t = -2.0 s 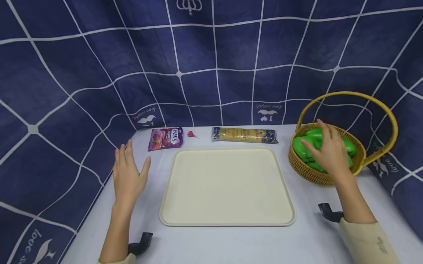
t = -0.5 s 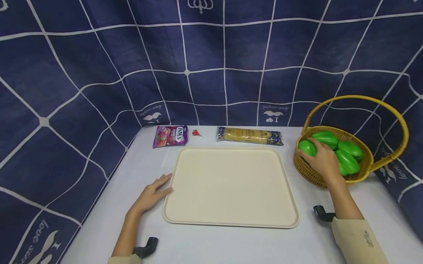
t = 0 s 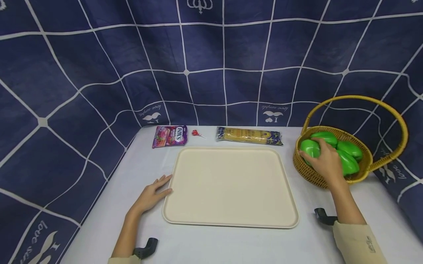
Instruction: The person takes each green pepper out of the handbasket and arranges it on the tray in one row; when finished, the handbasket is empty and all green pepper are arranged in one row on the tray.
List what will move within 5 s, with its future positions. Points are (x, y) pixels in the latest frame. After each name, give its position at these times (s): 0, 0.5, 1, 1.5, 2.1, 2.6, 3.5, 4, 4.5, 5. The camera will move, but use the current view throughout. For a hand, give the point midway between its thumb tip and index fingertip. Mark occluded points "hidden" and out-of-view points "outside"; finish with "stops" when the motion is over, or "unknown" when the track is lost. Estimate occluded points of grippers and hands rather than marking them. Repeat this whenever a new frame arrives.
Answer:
green bell pepper: (310, 150) (313, 150) (304, 143) (282, 141) (229, 146) (200, 152) (187, 155) (180, 155) stops
right hand: (308, 145) (313, 145) (305, 142) (281, 141) (223, 147) (194, 152) (185, 154) (178, 154) stops

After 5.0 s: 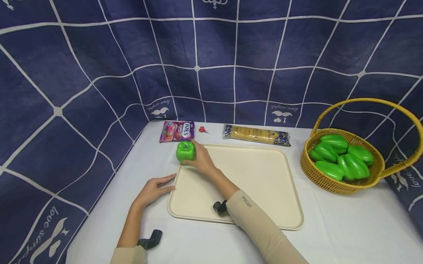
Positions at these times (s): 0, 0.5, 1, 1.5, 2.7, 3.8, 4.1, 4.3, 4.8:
green bell pepper: (324, 152) (324, 152) (324, 152) (324, 152) (321, 150) (310, 141) (286, 131) (256, 132) (216, 152)
right hand: (184, 150) (206, 144) (279, 143) (326, 138) (322, 145) (317, 141) (291, 132) (259, 132) (218, 149)

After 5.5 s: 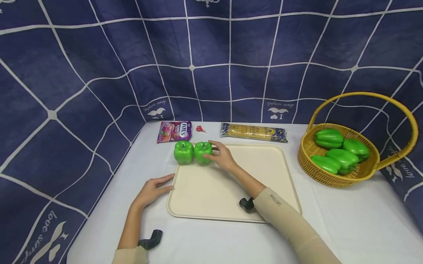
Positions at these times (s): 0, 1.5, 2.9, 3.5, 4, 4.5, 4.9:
green bell pepper: (326, 164) (326, 164) (326, 164) (320, 156) (320, 154) (323, 151) (319, 139)
right hand: (203, 149) (213, 153) (334, 162) (326, 156) (324, 156) (330, 150) (324, 142)

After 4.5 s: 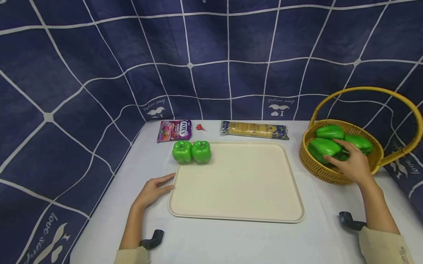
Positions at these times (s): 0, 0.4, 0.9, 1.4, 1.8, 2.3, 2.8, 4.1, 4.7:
green bell pepper: (325, 150) (319, 138) (288, 141) (253, 146) (236, 150) (232, 153) (223, 151) stops
right hand: (332, 147) (326, 139) (288, 137) (248, 140) (229, 148) (227, 152) (221, 149) (219, 149) (241, 150)

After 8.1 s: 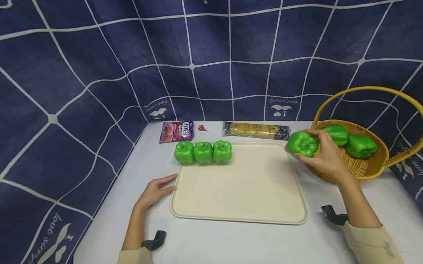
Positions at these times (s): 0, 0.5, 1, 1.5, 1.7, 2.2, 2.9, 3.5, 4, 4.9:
green bell pepper: (303, 144) (273, 148) (255, 153) (252, 153) (247, 152) (242, 152) stops
right hand: (302, 144) (268, 145) (250, 151) (248, 151) (243, 150) (238, 151) (237, 151) (256, 151) (310, 141) (340, 131)

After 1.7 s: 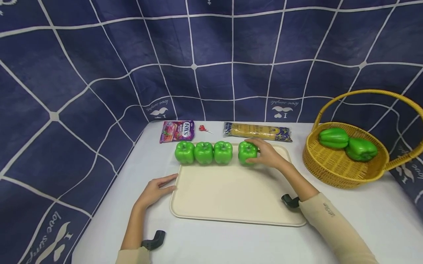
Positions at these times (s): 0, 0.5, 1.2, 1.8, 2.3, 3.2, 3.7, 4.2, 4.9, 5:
green bell pepper: (334, 138) (334, 138) (334, 138) (334, 138) (334, 138) (334, 138) (334, 138) (332, 143) (328, 150) (329, 151)
right hand: (244, 151) (239, 152) (238, 152) (257, 152) (311, 143) (341, 133) (339, 132) (335, 140) (330, 149) (331, 150)

